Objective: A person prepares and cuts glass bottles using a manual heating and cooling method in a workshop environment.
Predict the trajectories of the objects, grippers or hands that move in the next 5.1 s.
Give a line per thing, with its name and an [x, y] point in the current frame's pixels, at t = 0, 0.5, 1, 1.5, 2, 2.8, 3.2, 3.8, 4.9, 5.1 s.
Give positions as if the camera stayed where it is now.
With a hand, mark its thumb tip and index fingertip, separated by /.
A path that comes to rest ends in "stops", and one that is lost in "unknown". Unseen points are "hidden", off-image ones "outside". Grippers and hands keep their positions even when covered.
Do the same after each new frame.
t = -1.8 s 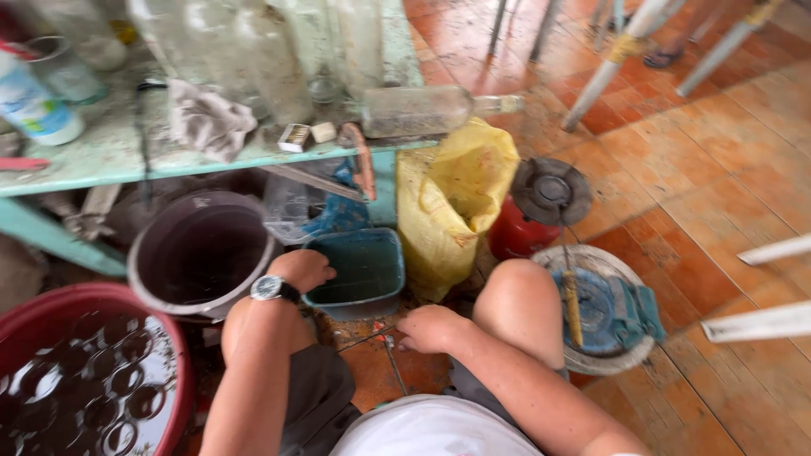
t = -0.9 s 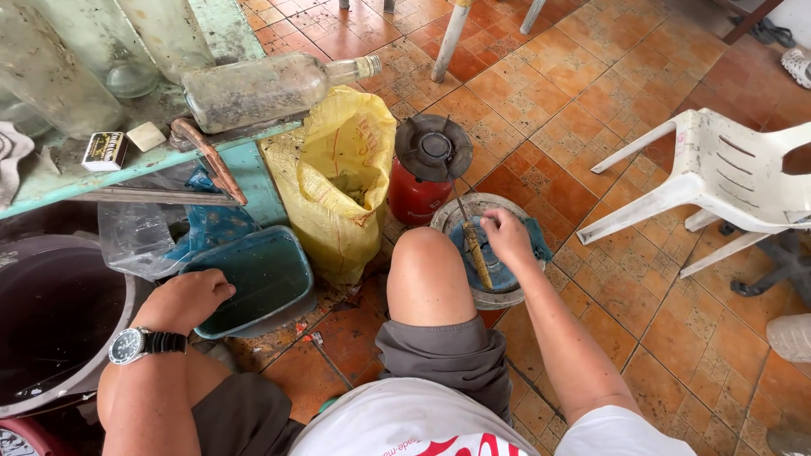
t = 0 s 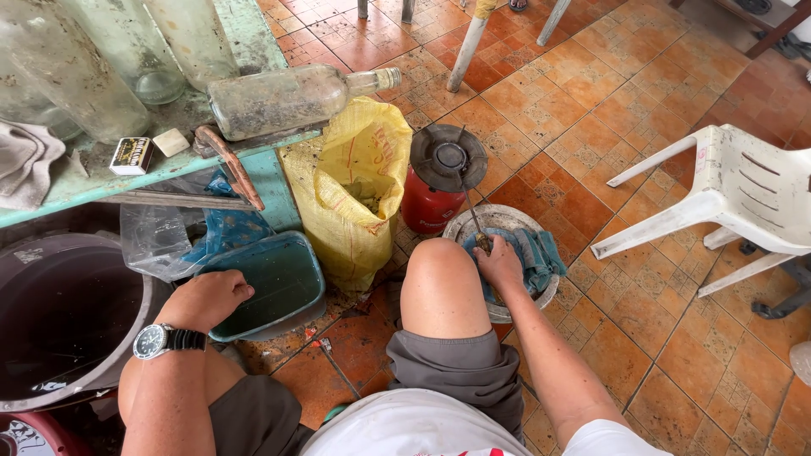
metal ring rod with wooden handle: [474, 218] [473, 218] [475, 219] [475, 220] [485, 206] [420, 184] [354, 203] stops
left hand: [244, 284]/[242, 295] [242, 283]/[241, 295] [241, 287]/[239, 298] [245, 294]/[239, 305] [273, 315]/[265, 328] [273, 114]/[258, 65] [281, 122]/[262, 71] [281, 133]/[269, 68] [274, 135]/[256, 72] [271, 133]/[255, 66]
right hand: [476, 247]/[491, 237] [476, 246]/[489, 237] [472, 246]/[489, 239] [471, 245]/[489, 245] [487, 230]/[499, 235] [431, 223]/[413, 239] [376, 241]/[362, 266] [369, 238]/[363, 261] stops

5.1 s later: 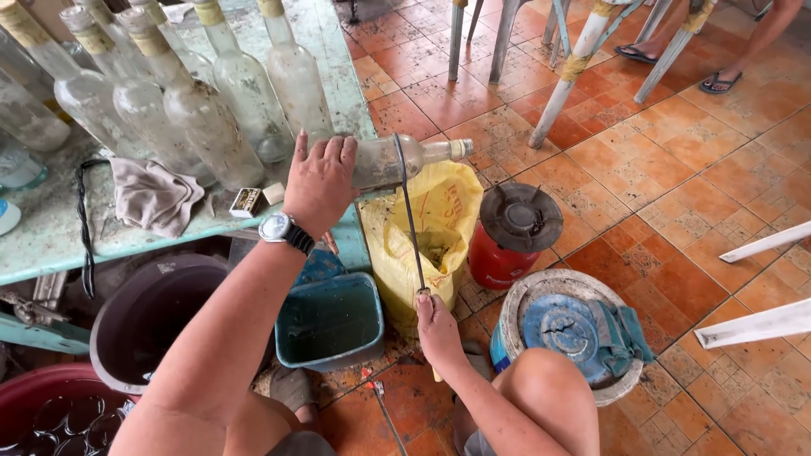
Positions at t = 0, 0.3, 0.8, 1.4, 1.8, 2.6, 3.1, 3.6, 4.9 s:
left hand: [353, 193]/[348, 140] [355, 191]/[347, 142] [358, 193]/[346, 144] [363, 189]/[352, 136] [356, 188]/[352, 147] [343, 171]/[352, 146] [354, 184]/[354, 138] stops
right hand: [424, 295]/[418, 311] [425, 293]/[419, 309] [422, 296]/[420, 313] [426, 296]/[418, 312] [425, 297]/[416, 305] [425, 294]/[418, 305] [428, 295]/[418, 299] stops

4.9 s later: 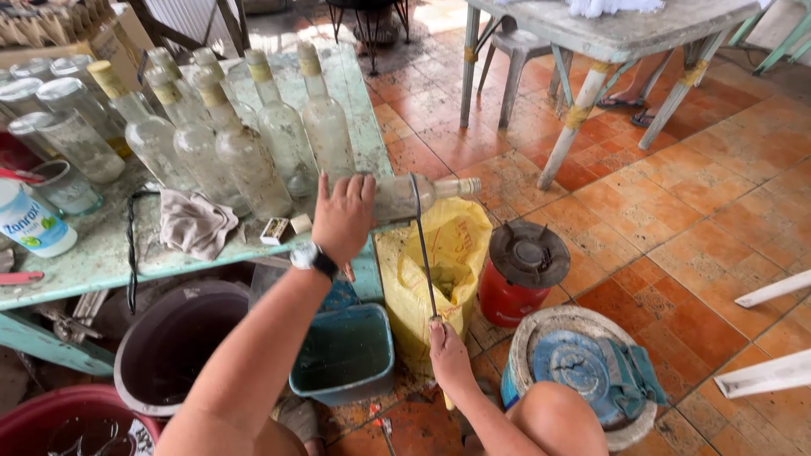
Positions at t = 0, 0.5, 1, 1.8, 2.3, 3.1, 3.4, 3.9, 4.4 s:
right hand: [437, 323]/[429, 324] [436, 323]/[429, 341] [437, 323]/[430, 341] [438, 324]/[429, 331] [437, 322]/[428, 335] [438, 323]/[429, 329] [437, 322]/[432, 342] [438, 325]/[430, 335] [437, 323]/[433, 343]

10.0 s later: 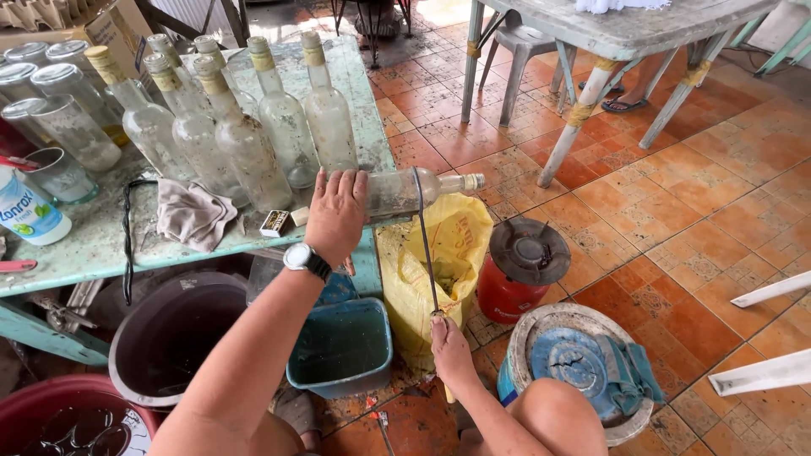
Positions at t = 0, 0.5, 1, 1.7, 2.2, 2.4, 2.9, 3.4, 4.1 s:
metal ring rod with wooden handle: [431, 280] [431, 278] [432, 277] [456, 286] [483, 288] [489, 270] [489, 259] [503, 259] [618, 296]
clear glass bottle: [390, 191] [389, 190] [389, 190] [396, 188] [384, 219] [339, 286] [330, 343] [332, 329] [307, 329]
left hand: [363, 211]/[363, 172] [364, 216]/[361, 172] [365, 215]/[359, 168] [370, 217]/[359, 173] [361, 251]/[350, 200] [313, 319]/[306, 267] [324, 348]/[330, 325] [321, 339]/[325, 312] [301, 347]/[288, 307]
right hand: [438, 317]/[431, 336] [438, 316]/[428, 328] [437, 315]/[433, 337] [456, 312]/[443, 336] [480, 309]/[460, 330] [486, 301]/[466, 318] [486, 298]/[463, 315] [498, 298]/[475, 313] [617, 345]/[619, 340]

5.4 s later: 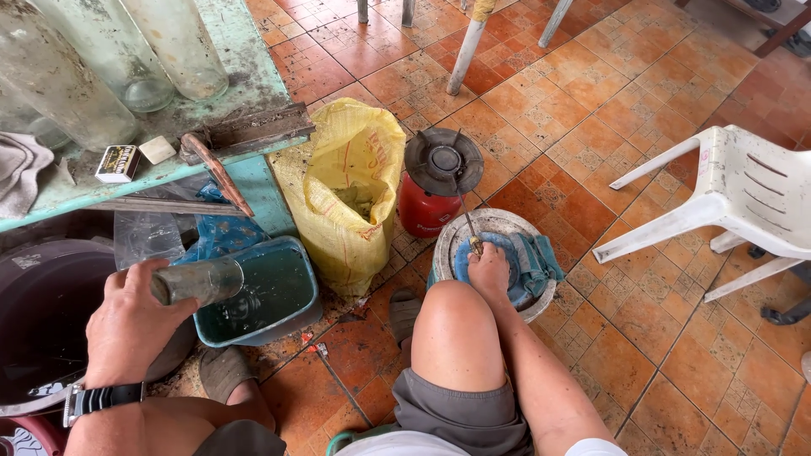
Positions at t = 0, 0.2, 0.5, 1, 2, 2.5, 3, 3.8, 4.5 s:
clear glass bottle: [199, 282] [199, 282] [200, 282] [199, 282] [203, 283] [193, 288] outside [47, 299] [45, 305]
left hand: [197, 301]/[162, 262] [196, 302]/[163, 262] [198, 301]/[164, 262] [197, 302]/[164, 262] [199, 301]/[168, 262] [192, 310]/[154, 270] outside [82, 306]/[15, 291] outside
right hand: [472, 254]/[485, 244] [472, 255]/[485, 245] [469, 256]/[485, 245] [470, 256]/[483, 246] [463, 254]/[488, 237] [386, 294]/[373, 272] [348, 356]/[342, 341] [330, 349]/[328, 335] [314, 347]/[310, 336]

